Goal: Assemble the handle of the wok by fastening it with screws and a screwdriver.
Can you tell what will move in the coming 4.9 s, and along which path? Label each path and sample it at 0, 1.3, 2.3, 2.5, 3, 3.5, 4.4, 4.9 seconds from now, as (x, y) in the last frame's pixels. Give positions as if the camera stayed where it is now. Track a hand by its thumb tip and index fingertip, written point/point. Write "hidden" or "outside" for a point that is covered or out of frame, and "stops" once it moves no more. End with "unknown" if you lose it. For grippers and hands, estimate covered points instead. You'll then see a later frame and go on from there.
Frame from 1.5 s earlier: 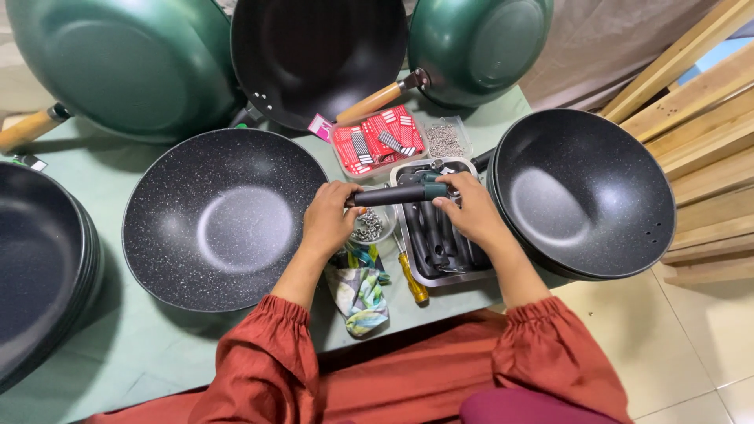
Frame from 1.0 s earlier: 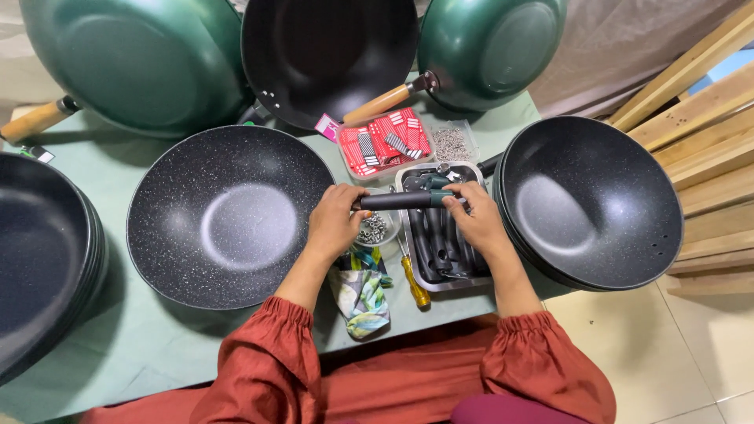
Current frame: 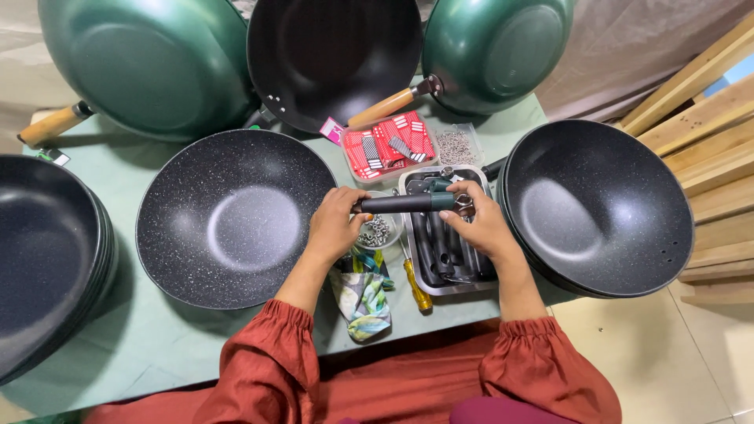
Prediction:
right hand: (442, 214)/(450, 190) (444, 205)/(448, 193) (442, 216)/(450, 191) (442, 207)/(448, 195) (441, 210)/(446, 193) (438, 213)/(445, 190) (436, 201)/(443, 183) (440, 196)/(442, 185)

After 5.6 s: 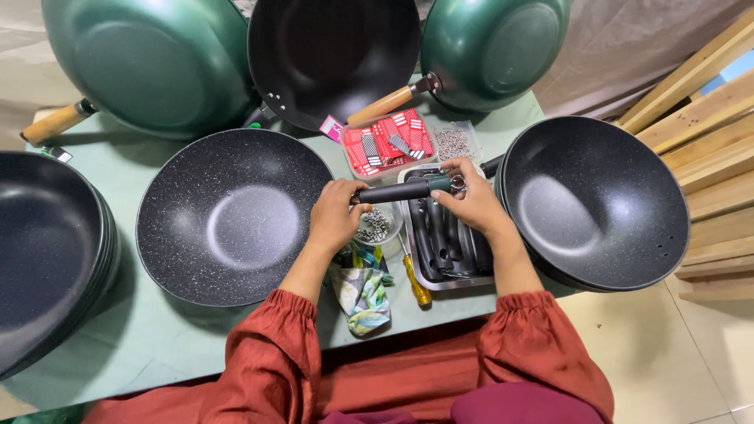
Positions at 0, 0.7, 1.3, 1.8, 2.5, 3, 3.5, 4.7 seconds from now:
right hand: (434, 194)/(441, 167) (433, 202)/(439, 176) (434, 199)/(440, 176) (455, 192)/(450, 175) (453, 176)/(451, 184) (450, 188)/(450, 174) (450, 176)/(452, 175) (452, 179)/(453, 171)

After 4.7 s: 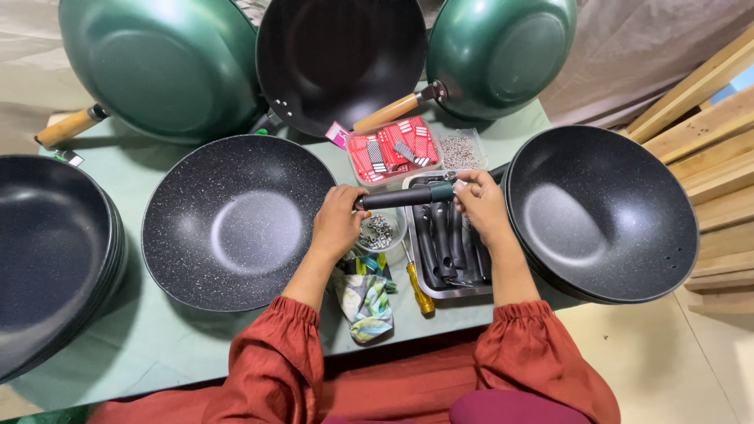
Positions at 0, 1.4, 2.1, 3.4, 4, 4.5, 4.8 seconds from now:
right hand: (458, 186)/(458, 177) (456, 185)/(452, 193) (455, 202)/(456, 181) (455, 186)/(452, 196) (454, 199)/(454, 180) (457, 189)/(454, 199) (453, 186)/(450, 199)

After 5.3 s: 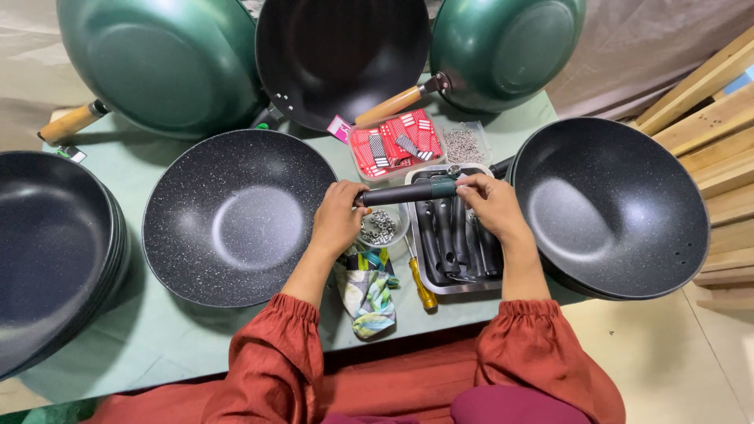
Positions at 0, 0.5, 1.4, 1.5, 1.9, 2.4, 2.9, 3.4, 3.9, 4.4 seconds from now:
black wok handle with green end: (409, 193) (408, 194) (406, 194) (406, 193) (406, 194) (385, 178) stops
metal ring-headed handle screw: (462, 185) (461, 182) (459, 188) (459, 187) (458, 189) (434, 185) stops
small metal ball chain: hidden hidden hidden hidden hidden hidden hidden hidden (447, 152) (452, 136)
left hand: (368, 211)/(366, 193) (366, 210)/(365, 193) (367, 210)/(365, 192) (368, 210)/(365, 192) (369, 212)/(367, 192) (405, 159)/(405, 148) (430, 172)/(435, 165) (430, 177)/(439, 167) (439, 165)/(445, 146) (446, 141)/(450, 140)
right hand: (461, 190)/(458, 182) (459, 180)/(458, 195) (459, 199)/(458, 176) (457, 196)/(455, 175) (473, 201)/(462, 180) (465, 125)/(461, 119) (451, 157)/(451, 163) (454, 156)/(453, 159) (451, 153)/(453, 161) (459, 127)/(457, 131)

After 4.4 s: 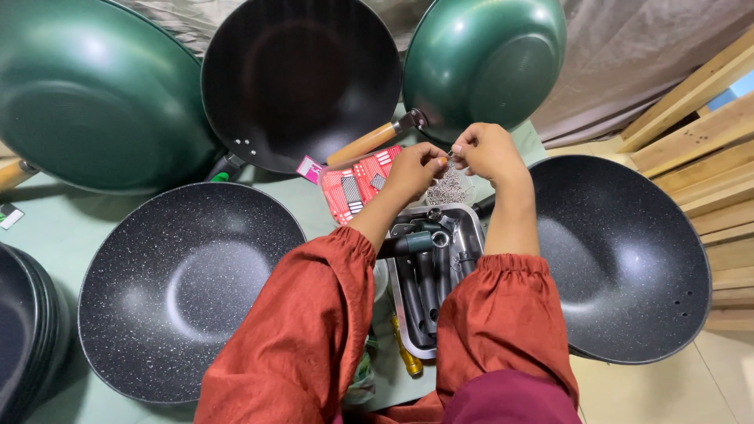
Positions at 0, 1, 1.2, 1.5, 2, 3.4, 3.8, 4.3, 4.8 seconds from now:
small metal ball chain: (450, 157) (384, 176) (383, 178) (388, 150) (365, 151) (291, 197) (285, 204) (292, 203) (288, 212)
black-and-white striped tag: hidden hidden hidden (384, 175) (348, 196) (287, 244) (294, 249) (297, 249) (301, 247)
left hand: (443, 161)/(447, 160) (372, 181)/(364, 171) (383, 175)/(370, 168) (367, 157)/(371, 154) (353, 168)/(356, 160) (293, 225)/(300, 200) (303, 231)/(302, 210) (310, 229)/(304, 210) (311, 229)/(305, 211)
right hand: (457, 148)/(455, 152) (388, 177)/(386, 178) (390, 185)/(384, 183) (395, 158)/(387, 157) (379, 153)/(370, 149) (309, 204)/(294, 185) (296, 199)/(285, 193) (301, 194)/(295, 193) (297, 207)/(292, 204)

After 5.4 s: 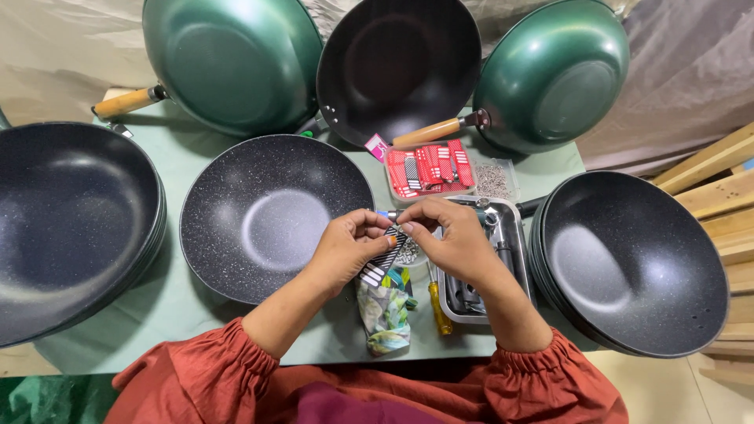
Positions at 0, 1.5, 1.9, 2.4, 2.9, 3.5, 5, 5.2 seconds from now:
small metal ball chain: (396, 226) (391, 230) (394, 230) (389, 224) (385, 226) (372, 215) (371, 214) (384, 215)
black-and-white striped tag: (382, 257) (380, 260) (382, 263) (380, 258) (379, 257) (367, 226) (373, 249) (393, 255)
left hand: (394, 243)/(389, 227) (393, 244)/(387, 227) (391, 232)/(391, 229) (387, 222)/(390, 226) (383, 221)/(379, 211) (354, 201)/(356, 200) (367, 206)/(364, 201) (383, 209)/(384, 205)
right hand: (404, 222)/(399, 220) (401, 233)/(394, 228) (402, 238)/(397, 233) (401, 238)/(397, 232) (389, 239)/(388, 226) (394, 222)/(382, 216) (387, 230)/(378, 212) (400, 227)/(388, 213)

